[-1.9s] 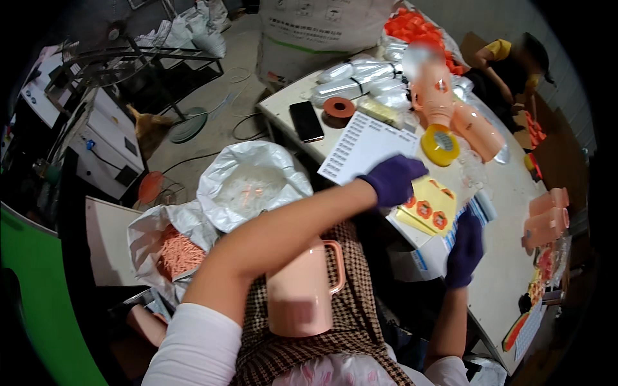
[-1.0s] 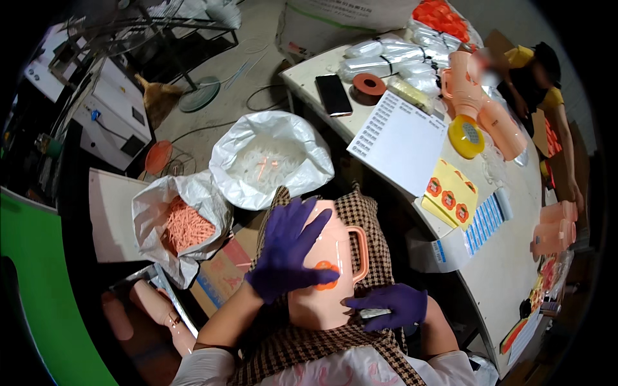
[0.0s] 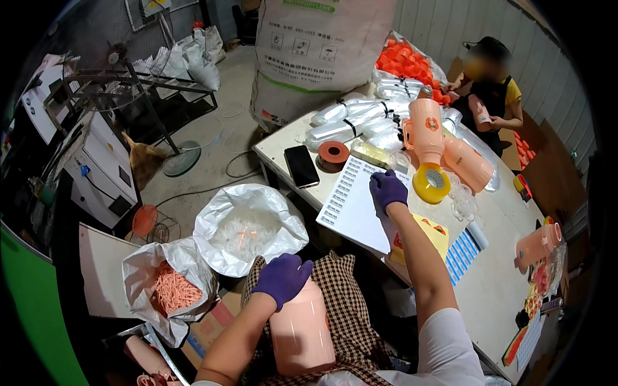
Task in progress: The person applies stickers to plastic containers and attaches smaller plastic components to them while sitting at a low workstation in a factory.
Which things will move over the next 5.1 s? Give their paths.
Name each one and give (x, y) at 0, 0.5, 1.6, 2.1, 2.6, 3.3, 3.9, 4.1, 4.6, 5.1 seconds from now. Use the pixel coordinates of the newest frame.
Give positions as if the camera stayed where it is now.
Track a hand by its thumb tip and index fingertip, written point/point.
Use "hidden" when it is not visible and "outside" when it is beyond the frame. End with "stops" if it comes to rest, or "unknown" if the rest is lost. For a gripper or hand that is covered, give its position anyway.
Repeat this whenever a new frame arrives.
pink plastic jug with handle: (301, 326) (299, 324) (326, 325) (463, 174) hidden hidden hidden hidden hidden hidden
pink plastic jug with handle: hidden hidden hidden hidden outside (174, 361) (231, 319) (227, 320) (235, 316) (202, 308)
small black logo sticker: (374, 176) hidden (344, 326) (451, 188) hidden hidden hidden hidden hidden hidden
left hand: (311, 263)/(296, 270) (275, 265)/(278, 251) (330, 321)/(326, 264) (232, 303)/(228, 287) outside outside (264, 331)/(228, 296) (262, 329)/(229, 299) (272, 335)/(241, 312) (218, 316)/(191, 299)
right hand: (373, 180)/(374, 178) (371, 215)/(366, 201) (412, 265)/(417, 243) (455, 215)/(461, 200) unknown

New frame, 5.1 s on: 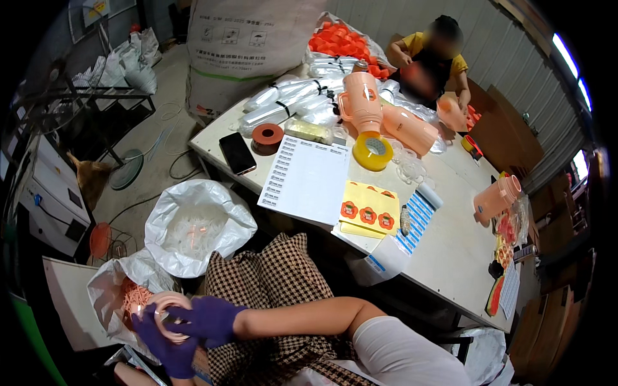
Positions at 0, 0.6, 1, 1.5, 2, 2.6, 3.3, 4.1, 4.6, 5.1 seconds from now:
pink plastic jug with handle: (166, 317) (144, 317) (189, 321) (189, 318) (194, 318) (200, 303) (200, 308) (193, 298) (249, 293) (251, 300)
translucent plastic ring: hidden hidden (414, 166) (376, 213) (277, 311) hidden hidden hidden hidden hidden
left hand: (182, 321)/(153, 309) (153, 327)/(116, 313) (209, 334)/(173, 312) (214, 332)/(179, 308) (221, 330)/(181, 305) (235, 326)/(210, 300) (219, 325)/(188, 294) (226, 342)/(201, 320) (247, 330)/(283, 344) (252, 333)/(284, 347)
right hand: (197, 338)/(176, 324) (405, 167)/(412, 165) (411, 163)/(415, 162) (322, 335)/(311, 328) (284, 331)/(269, 318) (223, 318)/(214, 317) (430, 197)/(435, 189) (414, 210)/(422, 196) (398, 258)/(406, 250) (358, 259)/(364, 248)

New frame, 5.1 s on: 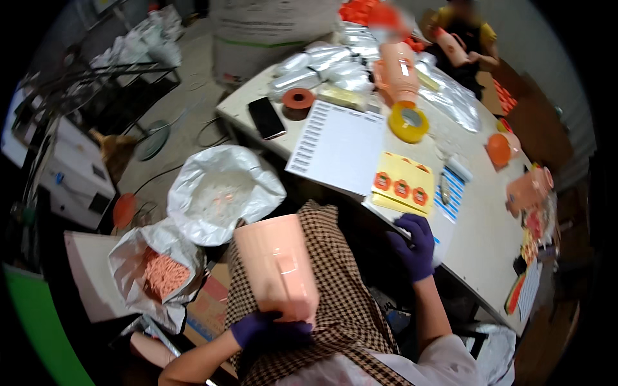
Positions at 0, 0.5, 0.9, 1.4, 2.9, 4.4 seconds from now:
pink plastic jug with handle: (277, 270) (276, 266) (279, 267) (283, 271) (291, 287) (290, 288)
orange flower sticker: (382, 180) (382, 180) (382, 180) (382, 180) (385, 178) (304, 303)
small blue and white label: (426, 233) (428, 238) (358, 238) (280, 236) hidden hidden
left hand: (274, 305)/(305, 323) (278, 322)/(308, 326) (284, 310)/(308, 319) (281, 306)/(311, 316) (267, 241)/(272, 228) (257, 229)/(278, 225)
right hand: (391, 235)/(399, 224) (431, 249)/(440, 239) (365, 234)/(366, 230) (279, 235)/(282, 227) (386, 176)/(393, 170) (310, 296)/(309, 253)

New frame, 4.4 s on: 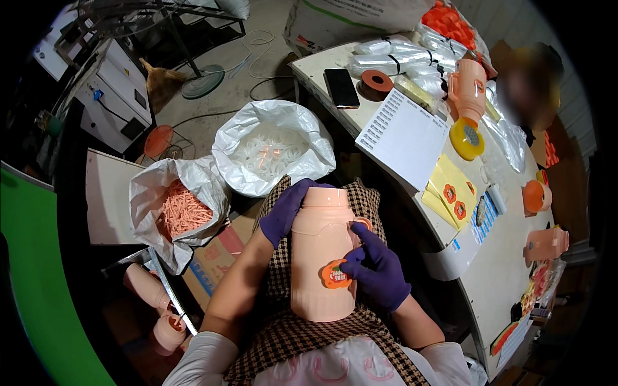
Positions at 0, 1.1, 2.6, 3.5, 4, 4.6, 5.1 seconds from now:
pink plastic jug with handle: (323, 256) (350, 255) (314, 242) (307, 251) (389, 241) hidden hidden
pink plastic jug with handle: hidden hidden hidden hidden hidden (171, 344) (165, 309)
small trimming knife: (481, 211) (477, 211) (374, 244) (446, 217) (471, 206) stops
orange flower sticker: (335, 274) (348, 259) hidden hidden hidden hidden hidden
small black logo sticker: hidden hidden (344, 236) (323, 238) hidden hidden hidden
left hand: (312, 187)/(328, 190) (325, 182)/(306, 193) (317, 182)/(321, 156) (307, 233)/(295, 192) (335, 256)/(336, 211) (187, 327)/(174, 325) (174, 305)/(164, 301)
right hand: (344, 269)/(353, 226) (474, 214)/(483, 204) (364, 252)/(356, 236) (424, 217)/(424, 196) (432, 204)/(422, 190) (440, 167)/(437, 152) (371, 206)/(365, 192)

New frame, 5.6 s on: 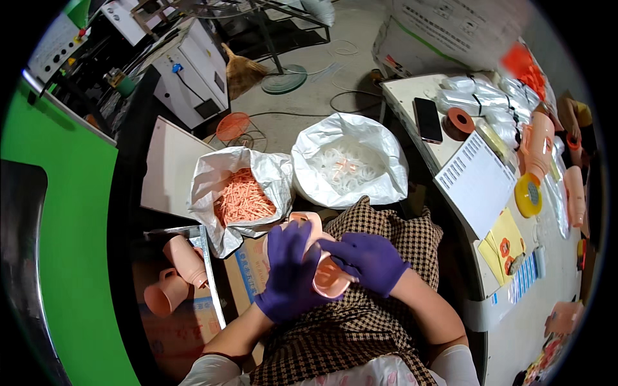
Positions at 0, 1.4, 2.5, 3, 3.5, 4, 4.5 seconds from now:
pink plastic jug with handle: (307, 259) (239, 198) (316, 233) (316, 228) (322, 227) (370, 241) (358, 250)
left hand: (333, 270)/(316, 238) (242, 210)/(209, 185) (346, 261)/(335, 223) (359, 270)/(352, 236) (362, 271)/(360, 243) (335, 287)/(353, 292) (325, 314)/(348, 306)
right hand: (338, 261)/(325, 244) (536, 241)/(536, 240) (339, 267)/(334, 258) (341, 270)/(339, 262) (344, 273)/(345, 266) (482, 300)/(494, 293) (487, 304)/(492, 302)

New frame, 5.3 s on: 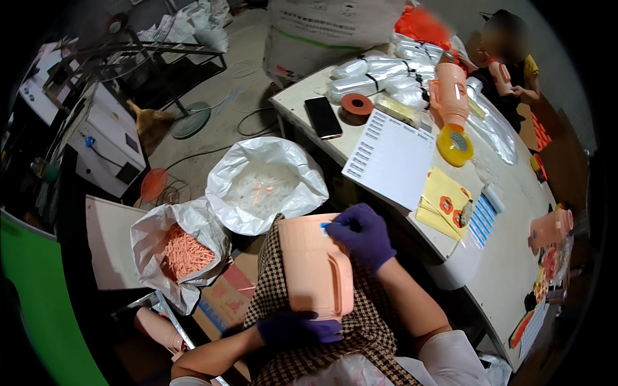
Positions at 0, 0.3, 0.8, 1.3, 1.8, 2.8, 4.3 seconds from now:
pink plastic jug with handle: (315, 268) (305, 254) (322, 281) (308, 283) (310, 282) (312, 280) (324, 283)
orange flower sticker: (446, 205) (446, 205) (444, 200) (447, 201) (445, 200) (419, 249) (351, 285)
small blue and white label: (327, 229) (307, 196) hidden hidden hidden hidden hidden
left hand: (311, 310)/(335, 320) (293, 315)/(299, 289) (276, 244)/(289, 228) (253, 239)/(272, 231) (253, 233)/(277, 224) (267, 231)/(291, 221) (304, 223)/(302, 218)
right hand: (329, 227)/(341, 217) (393, 208)/(400, 193) (443, 200)/(450, 197) (445, 200)/(452, 197) (448, 203)/(456, 194) (424, 243)/(421, 222) (467, 214)/(478, 204)

